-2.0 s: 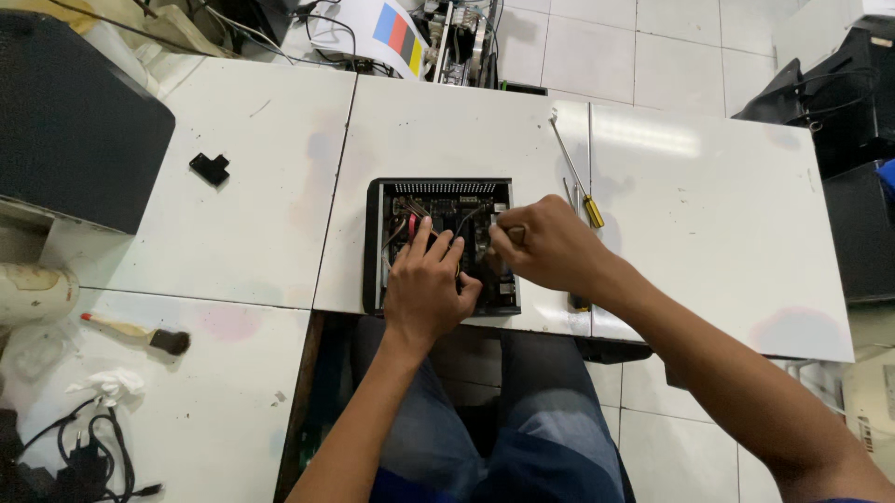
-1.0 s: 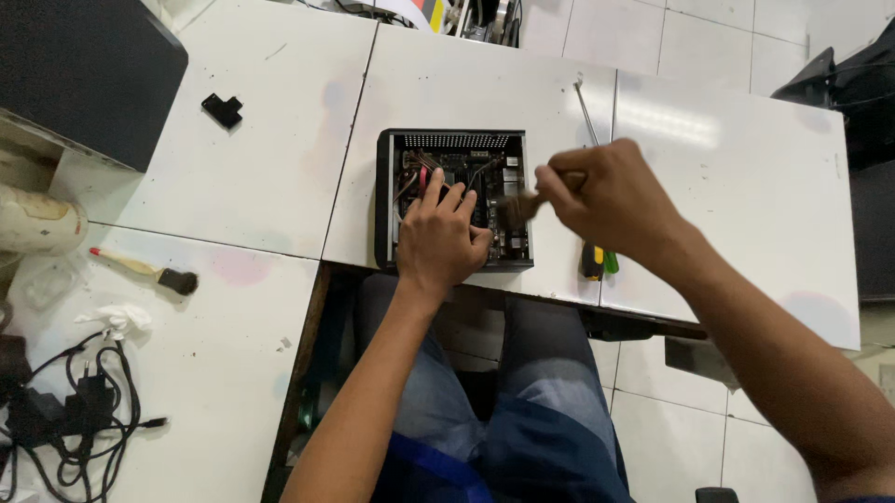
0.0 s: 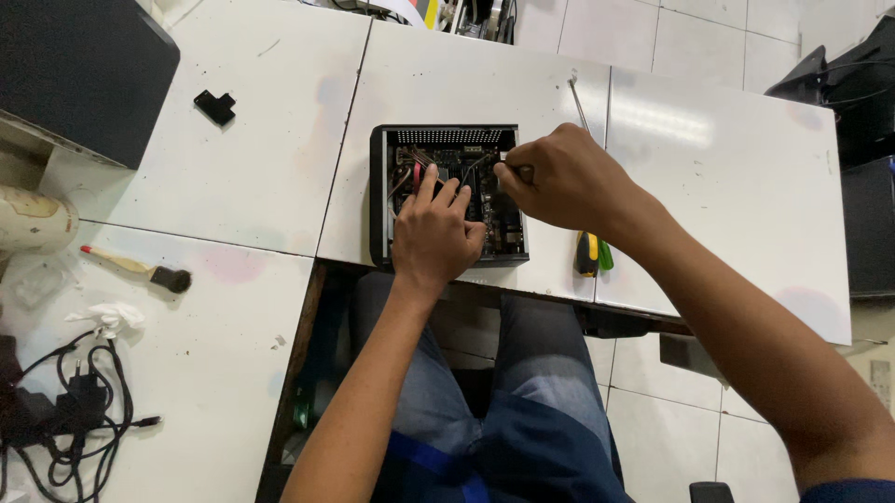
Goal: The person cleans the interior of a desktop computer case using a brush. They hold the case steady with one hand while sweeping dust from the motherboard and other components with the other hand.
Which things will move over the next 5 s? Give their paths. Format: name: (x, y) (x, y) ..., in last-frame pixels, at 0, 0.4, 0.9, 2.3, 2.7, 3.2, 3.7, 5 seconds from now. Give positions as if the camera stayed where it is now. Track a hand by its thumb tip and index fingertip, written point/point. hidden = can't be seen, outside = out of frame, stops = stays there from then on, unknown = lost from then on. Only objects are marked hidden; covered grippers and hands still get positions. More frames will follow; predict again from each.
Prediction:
brown-handled dusting brush: (512, 175) (503, 193) (509, 206) (508, 106) (435, 137) (487, 137) (478, 126) (501, 125)
right hand: (504, 168)/(514, 189) (493, 181)/(514, 203) (500, 182)/(500, 196) (518, 116)/(517, 101) (445, 145)/(430, 137) (496, 138)/(489, 142) (467, 121)/(477, 121) (496, 103)/(526, 133)

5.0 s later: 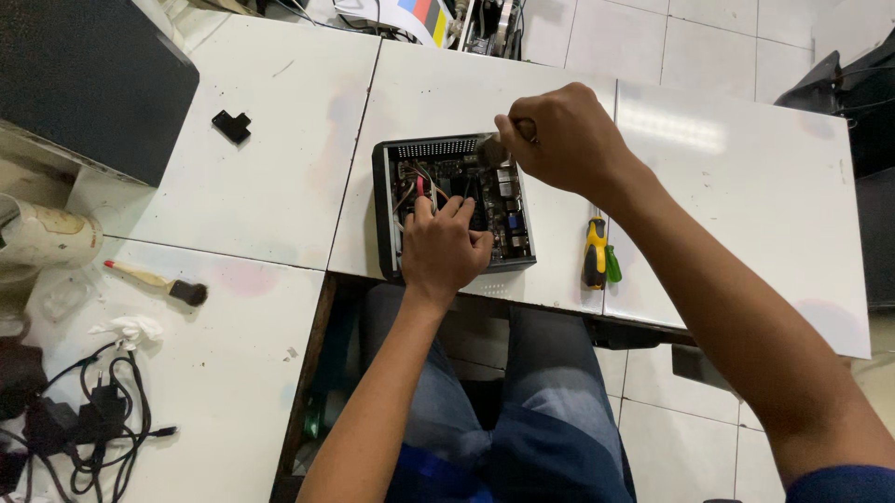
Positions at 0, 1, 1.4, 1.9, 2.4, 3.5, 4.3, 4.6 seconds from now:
brown-handled dusting brush: (505, 141) (508, 138) (505, 139) (503, 141) (498, 142) (522, 216) (478, 178) (485, 173)
left hand: (476, 232)/(470, 200) (472, 233)/(466, 203) (468, 229)/(456, 166) (428, 217)/(428, 168) (472, 217)/(459, 201) (446, 209)/(462, 196) stops
right hand: (500, 120)/(530, 149) (508, 115)/(535, 142) (505, 114)/(533, 146) (494, 119)/(513, 146) (488, 119)/(511, 145) (521, 187)/(524, 210) (472, 161)/(503, 185) (494, 153)/(502, 172)

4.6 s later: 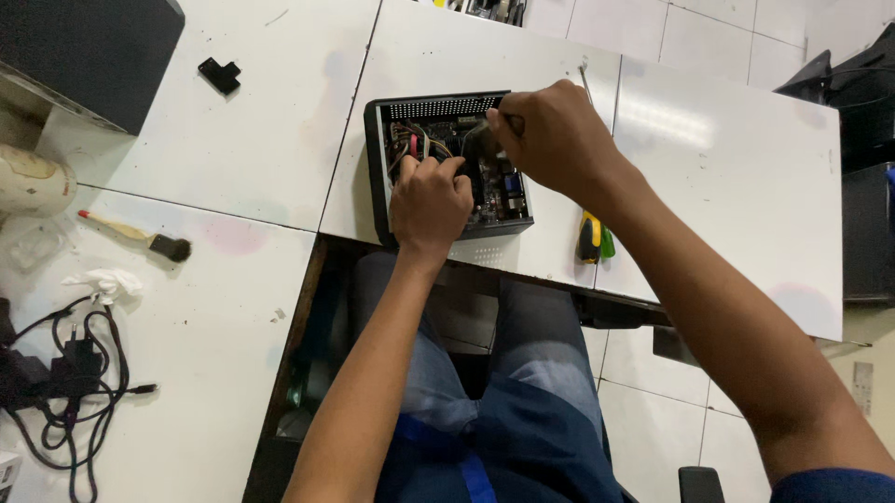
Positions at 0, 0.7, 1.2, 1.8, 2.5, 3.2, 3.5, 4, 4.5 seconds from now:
brown-handled dusting brush: (491, 134) (483, 187) (486, 177) (496, 120) (491, 91) (442, 99) (473, 109) (523, 106) (522, 110)
left hand: (450, 178)/(460, 163) (454, 185)/(462, 164) (461, 180)/(460, 148) (463, 182)/(464, 164) (477, 181)/(463, 174) (480, 190)/(466, 182) stops
right hand: (502, 113)/(508, 134) (480, 181)/(487, 197) (483, 182)/(488, 187) (487, 82)/(515, 119) (475, 76)/(514, 106) (420, 93)/(434, 103) (470, 94)/(466, 107) (526, 97)/(521, 106) (527, 99)/(524, 106)

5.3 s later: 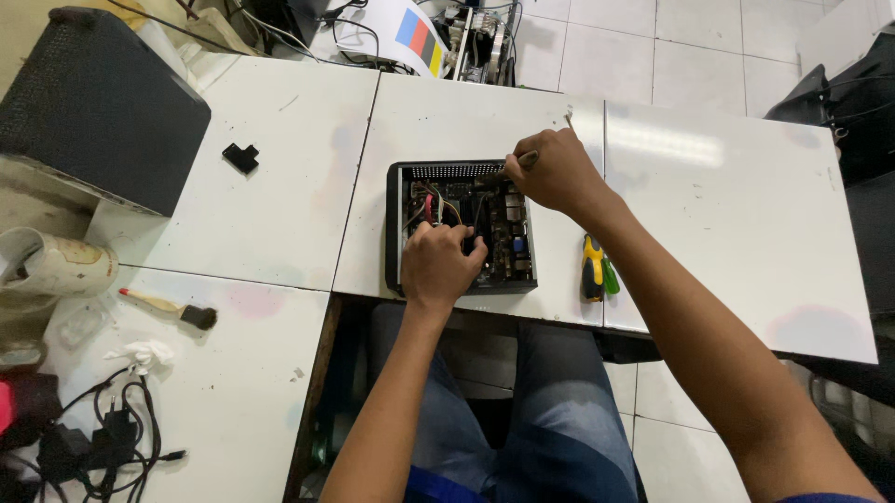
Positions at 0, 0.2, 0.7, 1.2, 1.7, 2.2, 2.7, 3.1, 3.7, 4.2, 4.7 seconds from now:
brown-handled dusting brush: (508, 169) (508, 169) (508, 169) (507, 169) (506, 171) (507, 172) (507, 170) (439, 176) (435, 160) (471, 173) (517, 187)
right hand: (513, 156)/(510, 163) (513, 157)/(512, 164) (513, 157)/(511, 162) (513, 157)/(512, 162) (514, 158)/(513, 165) (513, 158)/(510, 164) (513, 157)/(511, 164) (436, 163)/(438, 176) (428, 151)/(427, 165) (465, 165)/(469, 173) (521, 172)/(520, 180)

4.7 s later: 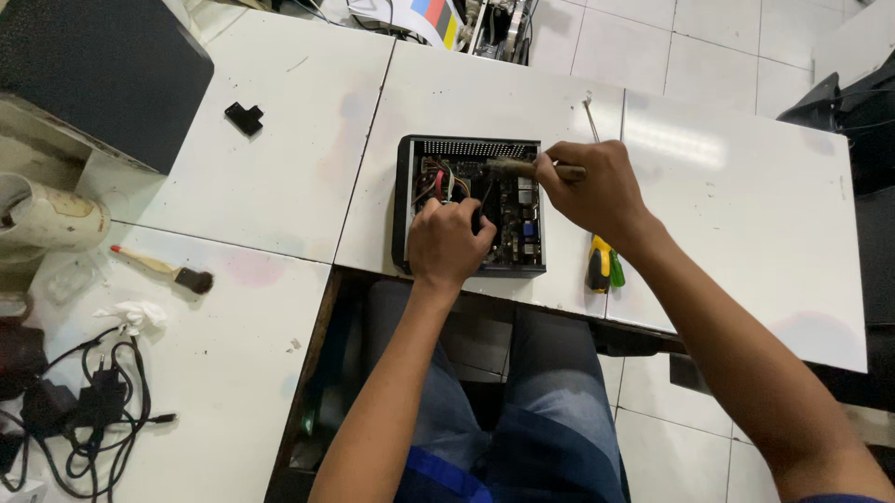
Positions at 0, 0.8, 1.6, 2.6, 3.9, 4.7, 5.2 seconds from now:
brown-handled dusting brush: (536, 169) (520, 199) (540, 234) (515, 188) (528, 170) (524, 178) (523, 179)
left hand: (484, 221)/(476, 209) (480, 216)/(486, 200) (481, 217)/(487, 201) (482, 216)/(484, 199) (485, 217)/(487, 194) stops
right hand: (541, 154)/(538, 162) (523, 186)/(523, 207) (529, 217)/(545, 238) (517, 171)/(528, 191) (529, 157)/(533, 178) (521, 163)/(528, 186) (522, 164)/(529, 187)

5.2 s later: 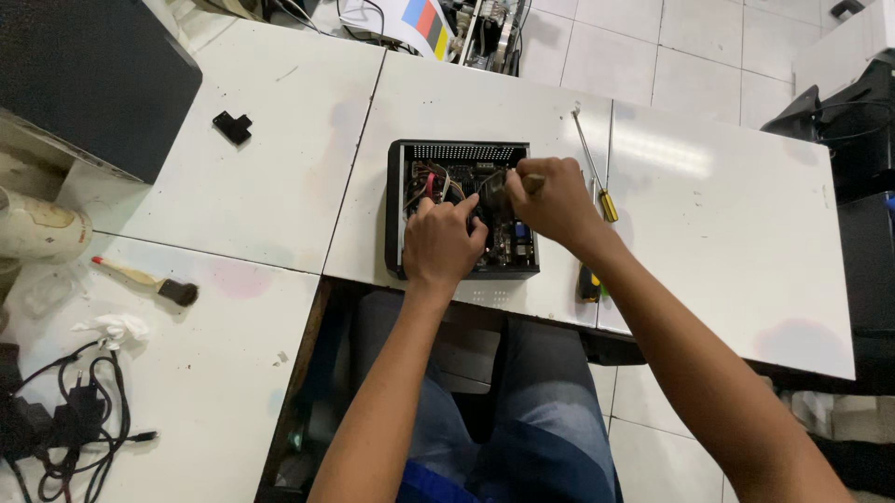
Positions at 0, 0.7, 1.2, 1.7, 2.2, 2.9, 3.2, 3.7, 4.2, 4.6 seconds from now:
brown-handled dusting brush: (513, 187) (527, 223) (526, 217) (529, 232) (514, 214) (530, 148) (504, 217) (514, 181) (515, 220) (514, 222)
right hand: (512, 173)/(519, 195) (519, 199)/(536, 228) (525, 182)/(531, 212) (520, 206)/(541, 234) (498, 192)/(516, 224) (523, 123)/(530, 159) (494, 204)/(511, 227) (503, 162)/(519, 193) (499, 206)/(514, 229) (500, 202)/(512, 231)

